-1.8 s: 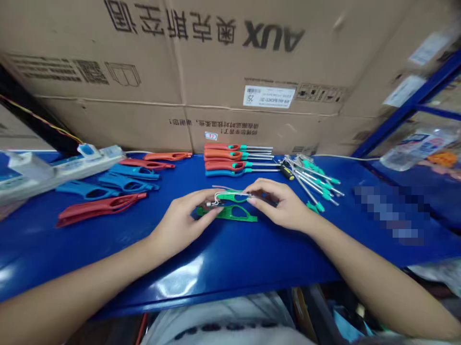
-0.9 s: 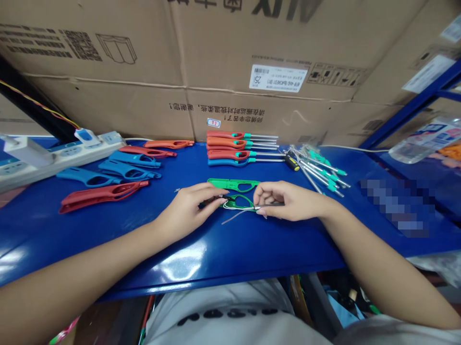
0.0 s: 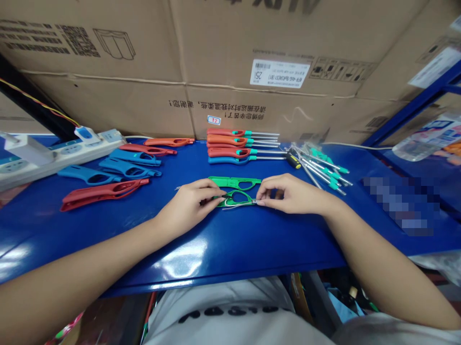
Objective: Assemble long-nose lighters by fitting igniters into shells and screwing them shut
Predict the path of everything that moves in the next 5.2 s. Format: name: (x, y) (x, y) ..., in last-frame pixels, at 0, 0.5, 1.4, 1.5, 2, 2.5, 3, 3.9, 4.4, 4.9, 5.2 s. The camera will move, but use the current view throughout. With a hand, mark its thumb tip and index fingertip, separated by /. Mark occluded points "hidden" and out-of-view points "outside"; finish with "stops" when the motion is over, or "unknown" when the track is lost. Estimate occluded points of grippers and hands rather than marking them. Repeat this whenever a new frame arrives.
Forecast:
left hand: (225, 199)/(229, 196) (225, 199)/(229, 197) (227, 198)/(230, 197) (226, 197)/(230, 197) (227, 195)/(231, 197) (223, 202)/(230, 203) (225, 212)/(229, 205) (224, 211)/(229, 203) (224, 215)/(225, 207) (226, 213)/(232, 202) (227, 213)/(232, 201)

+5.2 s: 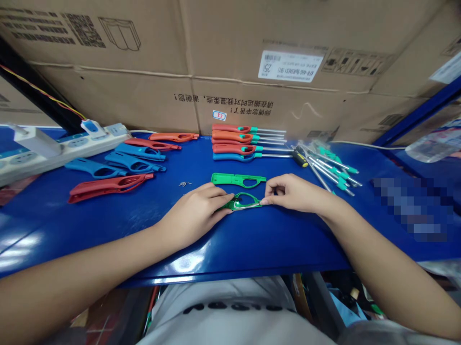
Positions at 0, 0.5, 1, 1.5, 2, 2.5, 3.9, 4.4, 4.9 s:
igniter assembly with metal tube and white wire: (259, 203) (257, 203) (250, 206) (261, 201) (261, 200) (260, 199) (248, 202) stops
left hand: (231, 210)/(236, 199) (227, 211)/(234, 195) (231, 213)/(239, 200) (228, 212)/(235, 202) (229, 209)/(234, 203) (231, 204)/(237, 196) (229, 209)/(236, 200) (229, 208)/(242, 199) (228, 210)/(241, 207)
right hand: (258, 203)/(268, 203) (254, 195)/(254, 197) (245, 200)/(245, 204) (268, 191)/(270, 193) (264, 200)/(271, 201) (259, 199)/(273, 196) (252, 205)/(245, 201) (250, 206)/(249, 203) (252, 205)/(254, 200)

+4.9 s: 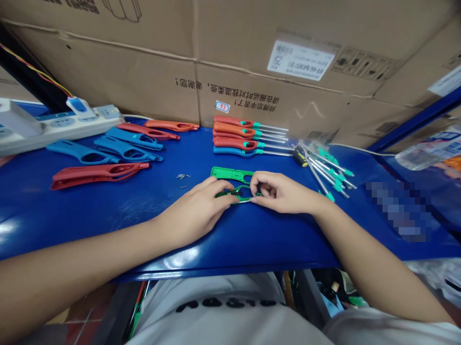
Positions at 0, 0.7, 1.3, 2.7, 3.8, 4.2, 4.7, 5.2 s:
right hand: (253, 201)/(255, 197) (251, 196)/(253, 200) (250, 193)/(253, 197) (247, 197)/(252, 196) (253, 196)/(250, 198) (253, 198)/(250, 202) (253, 199)/(246, 200) (251, 198)/(247, 201)

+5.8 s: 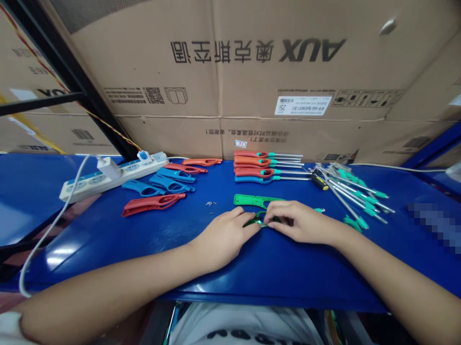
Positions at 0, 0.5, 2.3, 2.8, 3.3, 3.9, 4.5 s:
igniter assembly with metal tube and white wire: (264, 225) (263, 226) (270, 225) (280, 221) (281, 220) stops
right hand: (269, 225)/(265, 228) (268, 226)/(260, 229) (274, 223)/(276, 226) (282, 219)/(288, 220) (283, 217)/(287, 217) (350, 170)/(345, 169) unknown

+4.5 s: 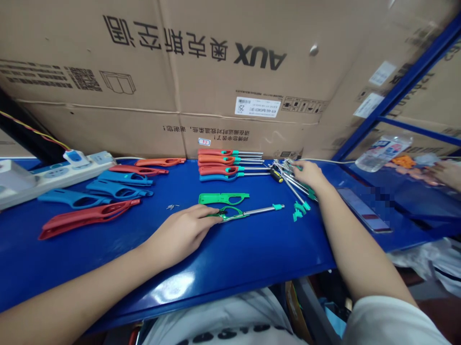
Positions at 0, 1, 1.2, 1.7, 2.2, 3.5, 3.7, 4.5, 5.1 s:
igniter assembly with metal tube and white wire: (246, 214) (246, 213) (246, 214) (246, 214) (242, 216) (236, 219) (234, 219) stops
small teal plastic trigger: hidden (256, 190) (258, 190) (256, 188) (232, 211) (227, 213) stops
left hand: (210, 223)/(224, 221) (217, 224)/(223, 223) stops

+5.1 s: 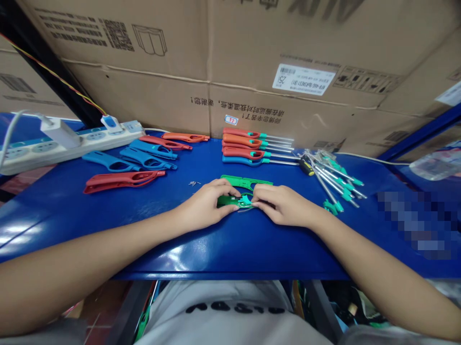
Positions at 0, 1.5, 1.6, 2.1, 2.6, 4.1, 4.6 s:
igniter assembly with metal tube and white wire: (252, 208) (252, 208) (252, 208) (259, 206) (268, 203) stops
left hand: (237, 206)/(242, 200) (228, 211)/(247, 201) (227, 211)/(246, 201) (222, 209)/(248, 199) stops
right hand: (255, 204)/(255, 208) (253, 201)/(255, 206) (252, 202)/(255, 206) (257, 195)/(256, 196) (326, 159)/(326, 157) (320, 163)/(319, 162) unknown

